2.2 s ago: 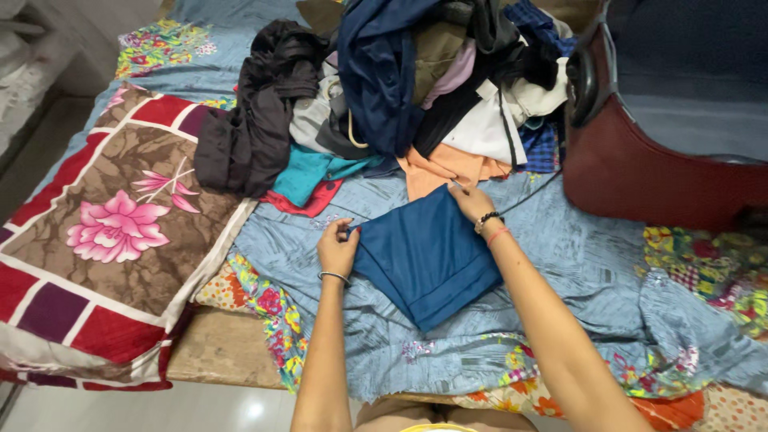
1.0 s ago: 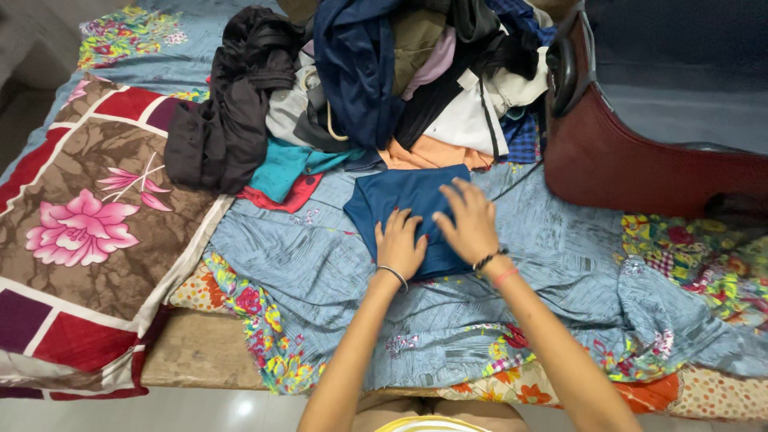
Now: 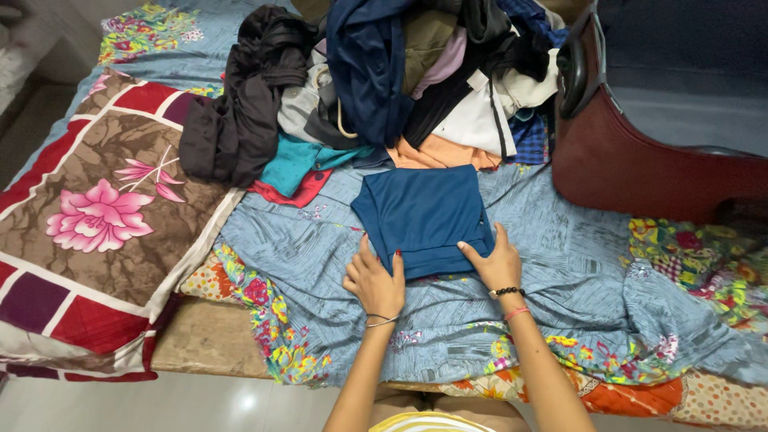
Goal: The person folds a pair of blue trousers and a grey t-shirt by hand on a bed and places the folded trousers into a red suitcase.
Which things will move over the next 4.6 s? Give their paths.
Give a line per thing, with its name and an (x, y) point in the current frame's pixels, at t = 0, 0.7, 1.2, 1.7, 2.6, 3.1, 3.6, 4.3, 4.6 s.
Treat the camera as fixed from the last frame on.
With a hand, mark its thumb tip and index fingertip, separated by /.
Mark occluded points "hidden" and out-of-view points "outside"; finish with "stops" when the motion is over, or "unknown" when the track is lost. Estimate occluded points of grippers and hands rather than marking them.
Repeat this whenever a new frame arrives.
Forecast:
blue trousers: (426, 221) (430, 226) (431, 231) (432, 232) (434, 250) (435, 260) (438, 254) stops
left hand: (400, 255)/(365, 236) (404, 269)/(389, 249) (403, 276)/(402, 259) (380, 278)/(396, 248) (391, 290)/(393, 264) (382, 249)/(383, 259) (384, 234)/(375, 243) (423, 233)/(415, 218) (427, 229)/(410, 222)
right hand: (462, 246)/(499, 223) (472, 255)/(495, 236) (488, 261)/(492, 233) (504, 256)/(488, 229) (488, 292)/(493, 275) (484, 243)/(491, 238) (485, 224)/(498, 238) (484, 233)/(494, 232) (485, 233)/(494, 230)

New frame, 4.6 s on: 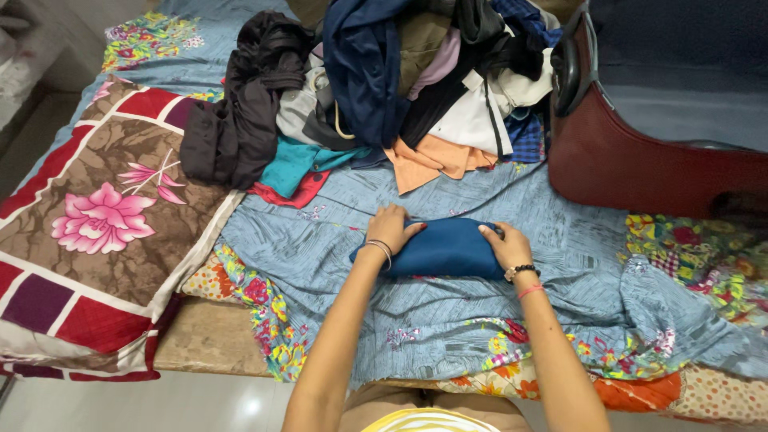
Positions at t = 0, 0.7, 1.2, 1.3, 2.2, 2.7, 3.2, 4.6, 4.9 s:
blue trousers: (438, 248) (439, 250) (442, 237) (445, 236) (656, 69) (604, 92) (590, 86) (619, 67) (619, 67)
left hand: (424, 227)/(407, 220) (415, 245)/(404, 216) (416, 250)/(422, 237) (417, 249)/(422, 238) (554, 124)/(603, 121) (541, 126)/(555, 112) (517, 134)/(533, 113) (570, 133)/(570, 128) (574, 116)/(590, 92)
right hand: (482, 230)/(491, 227) (496, 246)/(490, 218) (499, 255)/(487, 231) (501, 257)/(486, 229) (676, 116)/(673, 94) (631, 109)/(627, 107) (618, 103)/(617, 95) (647, 131)/(633, 113) (591, 130)/(590, 105)

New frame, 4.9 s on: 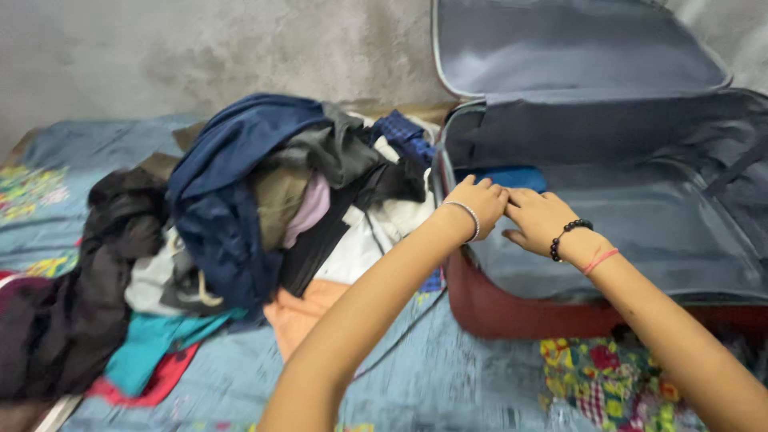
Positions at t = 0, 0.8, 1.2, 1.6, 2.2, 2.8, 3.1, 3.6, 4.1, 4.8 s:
grey t-shirt: (166, 282) (166, 282) (166, 282) (173, 268) (179, 352) (187, 424) outside outside (340, 428) outside
left hand: (488, 219)/(499, 190) (321, 326)/(323, 281) (224, 350)/(198, 310) (210, 384)/(167, 355) (240, 425)/(239, 387) outside outside outside outside outside
right hand: (508, 236)/(502, 206) (331, 321)/(322, 290) (228, 349)/(211, 317) (210, 336)/(212, 321) outside (323, 430)/(326, 388) (253, 393)/(214, 364) (269, 370)/(258, 357) outside/(421, 406) outside

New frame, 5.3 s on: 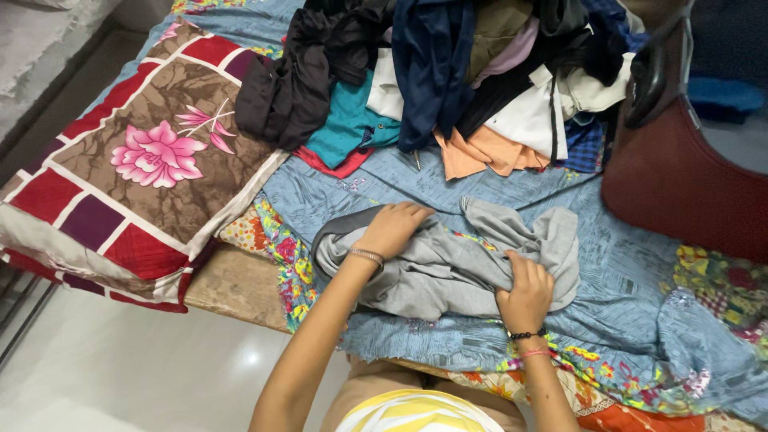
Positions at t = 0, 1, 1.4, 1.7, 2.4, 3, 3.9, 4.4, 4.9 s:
grey t-shirt: (442, 266) (448, 264) (444, 268) (450, 267) (449, 261) (449, 190) (454, 200) (464, 198) (465, 199)
left hand: (413, 225)/(430, 211) (391, 257)/(394, 200) (394, 238)/(379, 214) (384, 230)/(374, 221) (359, 197)/(350, 185) (335, 121)/(321, 101) (342, 252)/(355, 236) (440, 280)/(435, 252) (418, 261)/(428, 250)
right hand: (503, 284)/(508, 251) (402, 253)/(387, 230) (515, 226)/(532, 204) (589, 278)/(610, 276) (566, 259)/(564, 259) (565, 146)/(591, 120) (521, 284)/(529, 261) (620, 302)/(638, 299) (602, 271)/(624, 268)

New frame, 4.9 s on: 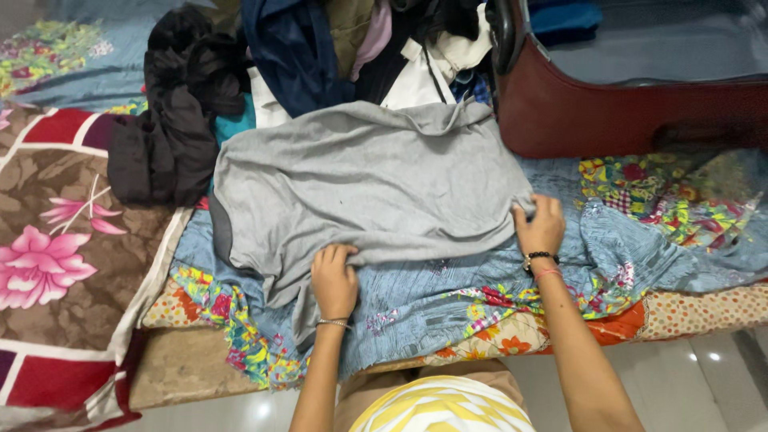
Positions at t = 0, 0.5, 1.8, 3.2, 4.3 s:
grey t-shirt: (372, 190) (378, 199) (400, 227) (396, 223) (382, 229)
left hand: (347, 266)/(352, 252) (339, 278)/(340, 273) (250, 288)/(238, 289) (239, 285)/(226, 284) (201, 286)/(197, 288)
right hand: (516, 209)/(533, 199) (577, 206)/(593, 198) (325, 357)/(304, 352) (239, 192)/(216, 176) (232, 234)/(221, 212)

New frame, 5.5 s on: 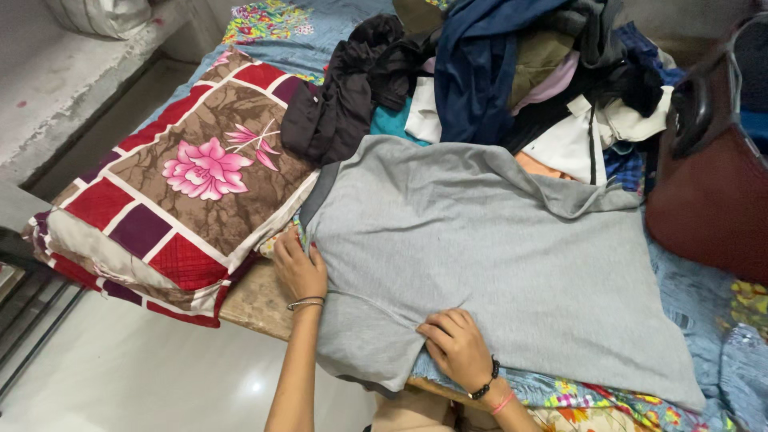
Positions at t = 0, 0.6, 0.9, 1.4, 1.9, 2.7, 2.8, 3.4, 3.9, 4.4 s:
grey t-shirt: (486, 264) (474, 263) (475, 264) (467, 256) (472, 265) (472, 265) (472, 265) (474, 257) (474, 245) (474, 268)
left hand: (314, 249)/(293, 229) (422, 343)/(413, 330) (413, 348)/(406, 337) (405, 347)/(409, 336) (426, 318)/(421, 313) (419, 205)/(409, 169) (397, 195)/(383, 165) (373, 189)/(359, 165) (370, 184)/(361, 170) (373, 178)/(355, 165)
right hand: (427, 339)/(421, 327) (430, 349)/(430, 333) (517, 348)/(505, 330) (639, 365)/(633, 352) (614, 371)/(606, 337) (497, 237)/(497, 210) (506, 227)/(513, 201) (540, 200)/(552, 193) (432, 166)/(428, 142) (419, 200)/(418, 190)

